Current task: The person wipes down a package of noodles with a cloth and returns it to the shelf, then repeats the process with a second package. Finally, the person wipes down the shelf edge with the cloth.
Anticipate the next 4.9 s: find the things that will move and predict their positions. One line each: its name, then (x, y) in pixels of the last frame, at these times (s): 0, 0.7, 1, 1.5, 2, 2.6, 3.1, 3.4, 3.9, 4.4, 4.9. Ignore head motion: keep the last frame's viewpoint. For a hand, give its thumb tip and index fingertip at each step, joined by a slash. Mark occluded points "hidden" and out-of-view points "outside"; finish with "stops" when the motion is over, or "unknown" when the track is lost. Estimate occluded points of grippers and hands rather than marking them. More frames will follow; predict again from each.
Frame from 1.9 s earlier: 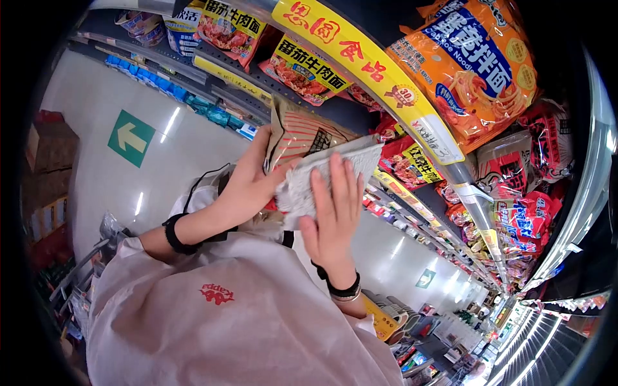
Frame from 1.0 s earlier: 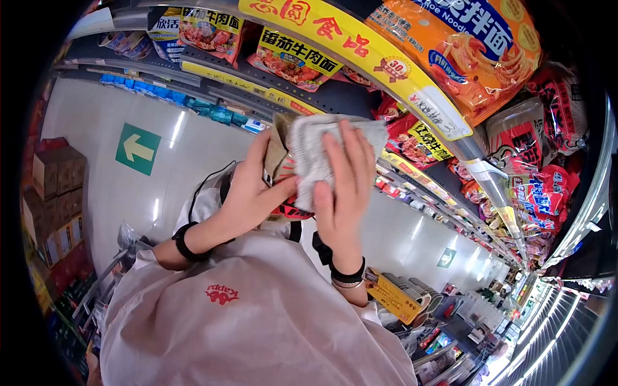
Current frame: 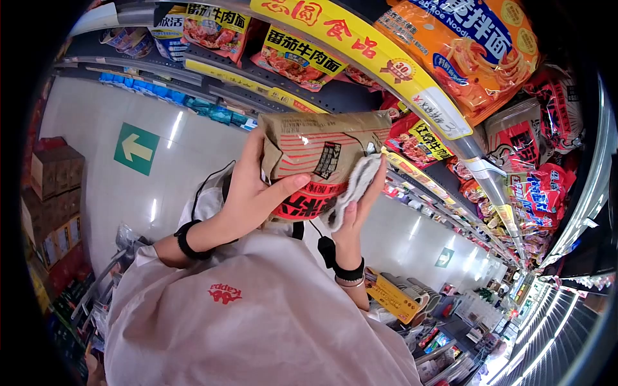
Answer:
brown and red noodle packet: (317, 162) (313, 199) (309, 193) (322, 181) (323, 149) (314, 162) (326, 136) (319, 133) (312, 186) (322, 150) (306, 143)
light grey cloth: (355, 188) (372, 194) (349, 191) (380, 191) (359, 204) (358, 162) (313, 175) (315, 175) (340, 159) (318, 196) (306, 190)
left hand: (306, 174)/(287, 127) (264, 137)/(303, 158) (308, 197)/(307, 155) (313, 189)/(310, 143) (308, 157)/(292, 122) (316, 174)/(298, 134) (299, 148)/(300, 144) (302, 160)/(298, 158) (300, 164)/(299, 165) (283, 144)/(298, 155) (257, 131)/(276, 137)
right hand: (350, 197)/(383, 155) (380, 177)/(367, 169) (362, 172)/(354, 170) (402, 184)/(389, 166) (361, 219)/(380, 186) (366, 159)/(384, 135) (319, 192)/(331, 154) (327, 182)/(343, 149) (349, 163)/(359, 142) (292, 215)/(300, 178) (277, 241)/(267, 210)

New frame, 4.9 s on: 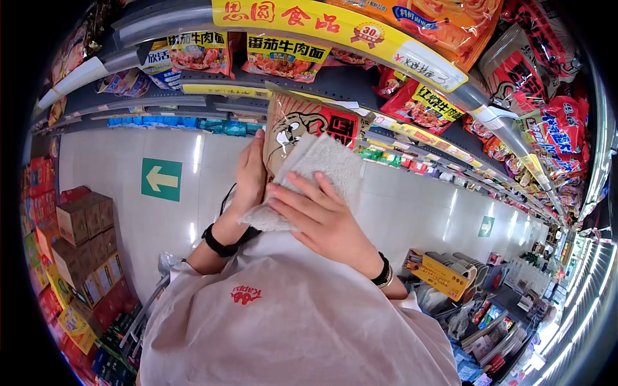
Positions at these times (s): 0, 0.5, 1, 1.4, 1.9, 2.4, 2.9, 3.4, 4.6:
brown and red noodle packet: (307, 130) (301, 122) (317, 136) (314, 161) (314, 149) (308, 157) (278, 180) (281, 165) (251, 107)
light grey cloth: (314, 174) (316, 165) (335, 176) (367, 162) (343, 182) (345, 199) (313, 207) (318, 191) (282, 179)
left hand: (257, 130)/(278, 132) (278, 136)/(279, 125) (289, 159)/(275, 130) (297, 161)/(290, 136) (278, 135)/(280, 119) (247, 124)/(267, 117) (276, 184)/(282, 136) (276, 179)/(267, 135) (202, 100)/(206, 88)
right hand: (296, 229)/(278, 199) (305, 221)/(291, 188) (321, 185)/(391, 133) (374, 154)/(370, 137) (337, 182)/(337, 158) (334, 201)/(339, 164) (311, 223)/(308, 177) (309, 201)/(325, 148) (276, 194)/(253, 181)

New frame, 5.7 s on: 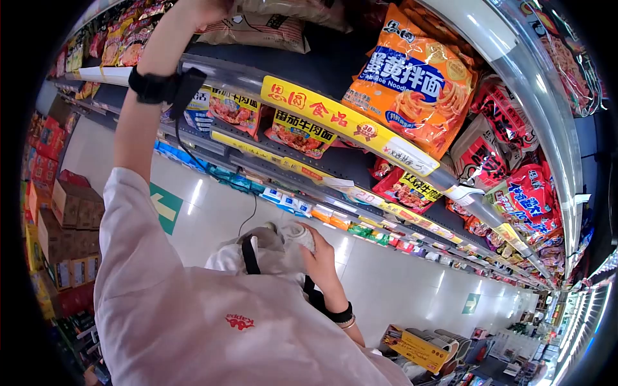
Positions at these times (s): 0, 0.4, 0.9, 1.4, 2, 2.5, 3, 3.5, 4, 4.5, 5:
light grey cloth: (295, 241) (297, 243) (317, 239) (355, 230) (351, 221) (339, 216) (348, 207) (358, 216) (358, 218) (372, 233) (382, 249)
left hand: outside outside outside (278, 152)/(288, 137) (334, 214)/(337, 204) (333, 197)/(336, 185) (328, 201)/(327, 179) (337, 218)/(335, 204) (376, 247)/(377, 224) (376, 194)/(386, 173) (394, 85)/(381, 60)
right hand: (303, 245)/(303, 222) (305, 247)/(305, 227) (324, 238)/(331, 220) (369, 233)/(370, 219) (380, 212)/(369, 198) (371, 204)/(355, 208) (375, 215)/(371, 198) (390, 214)/(385, 206) (355, 230)/(340, 220) (393, 226)/(380, 211) (407, 243)/(397, 227)

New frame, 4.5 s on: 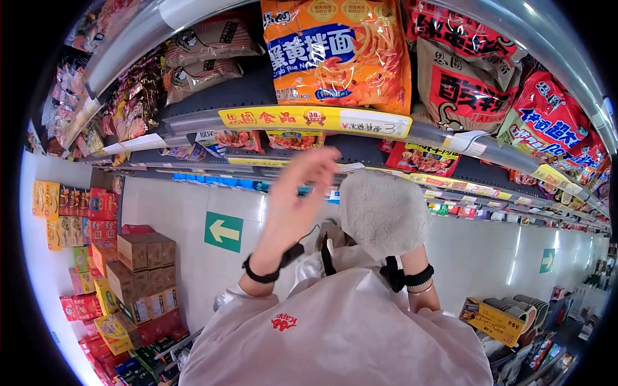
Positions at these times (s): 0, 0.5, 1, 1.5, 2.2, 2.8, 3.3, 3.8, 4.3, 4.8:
light grey cloth: (383, 212) (400, 227) (407, 230) (406, 226) (436, 234) (420, 233) (413, 235) (434, 218) (375, 211) (385, 208)
orange noodle packet: (336, 54) (337, 52) (324, 46) (250, 68) (366, 204) (368, 207) (363, 209) (361, 212) (343, 201) (351, 224)
left hand: (330, 177)/(332, 154) (299, 68)/(284, 50) (284, 34)/(282, 35) (197, 74)/(203, 65) (336, 201)/(332, 185) (338, 201)/(337, 189) (337, 194)/(340, 188) (336, 213)/(341, 202) (347, 217)/(354, 212) (348, 225)/(354, 217)
right hand: (404, 199)/(387, 186) (426, 216)/(412, 200) (432, 220)/(420, 204) (427, 219)/(421, 204) (404, 219)/(410, 195) (419, 205)/(411, 192) (415, 205)/(406, 193) (403, 210)/(420, 185) (354, 244)/(354, 215) (377, 230)/(380, 198)

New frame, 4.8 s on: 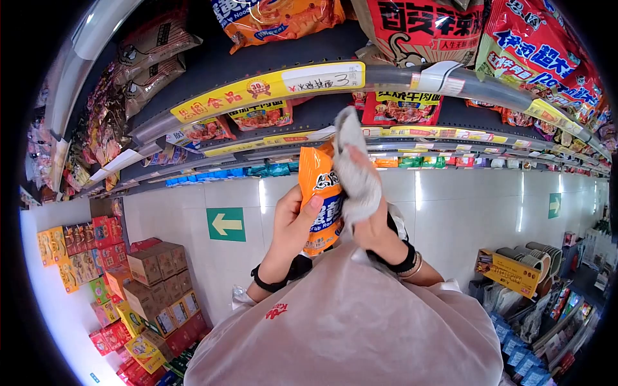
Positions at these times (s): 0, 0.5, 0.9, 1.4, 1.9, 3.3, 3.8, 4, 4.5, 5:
light grey cloth: (355, 169) (386, 171) (392, 179) (375, 166) (361, 164) (358, 164) (361, 164) (352, 176) (346, 179) (355, 165)
orange noodle packet: (322, 193) (333, 197) (327, 187) (321, 180) (312, 185) (308, 169) (310, 171) (304, 165) (306, 180) (320, 200)
left hand: (315, 195)/(324, 185) (305, 219)/(317, 197) (280, 184)/(293, 169) (280, 158)/(309, 150) (284, 166)/(314, 157) (257, 165)/(284, 149) (265, 161)/(295, 147) (264, 160)/(294, 144) (272, 176)/(294, 157) (295, 194)/(314, 182)
right hand: (350, 195)/(348, 159) (388, 160)/(365, 145) (385, 156)/(373, 148) (354, 198)/(355, 172) (340, 194)/(341, 160) (359, 189)/(355, 161) (357, 183)/(355, 149) (335, 222)/(331, 194) (341, 193)/(335, 158) (356, 171)/(353, 143)

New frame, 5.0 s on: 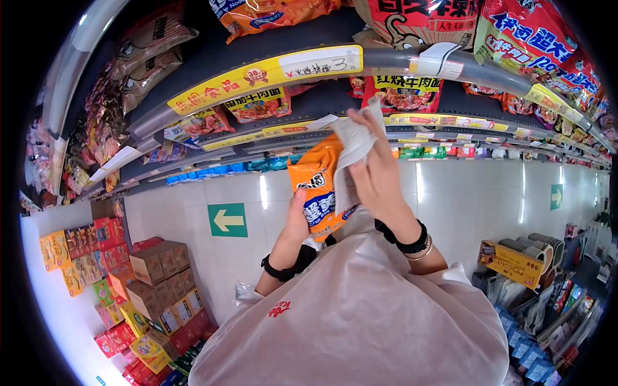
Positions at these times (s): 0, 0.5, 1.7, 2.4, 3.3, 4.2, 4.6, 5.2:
light grey cloth: (355, 150) (345, 164) (326, 160) (346, 160) (392, 177) (405, 169) (397, 171) (397, 174)
orange noodle packet: (321, 188) (312, 199) (278, 159) (310, 168) (224, 166) (127, 91) (141, 76) (158, 61)
left hand: (295, 182)/(314, 170) (289, 183)/(312, 170) (240, 165)/(264, 146) (264, 166)/(292, 152) (167, 189)/(182, 162) (85, 125)/(93, 103) (95, 101)/(102, 89) (114, 76)/(121, 72)
right hand: (356, 155)/(353, 127) (338, 183)/(332, 153) (317, 206)/(310, 180) (350, 157)/(339, 132) (407, 161)/(386, 162) (425, 148)/(416, 157) (417, 152)/(410, 160) (417, 156)/(407, 160)

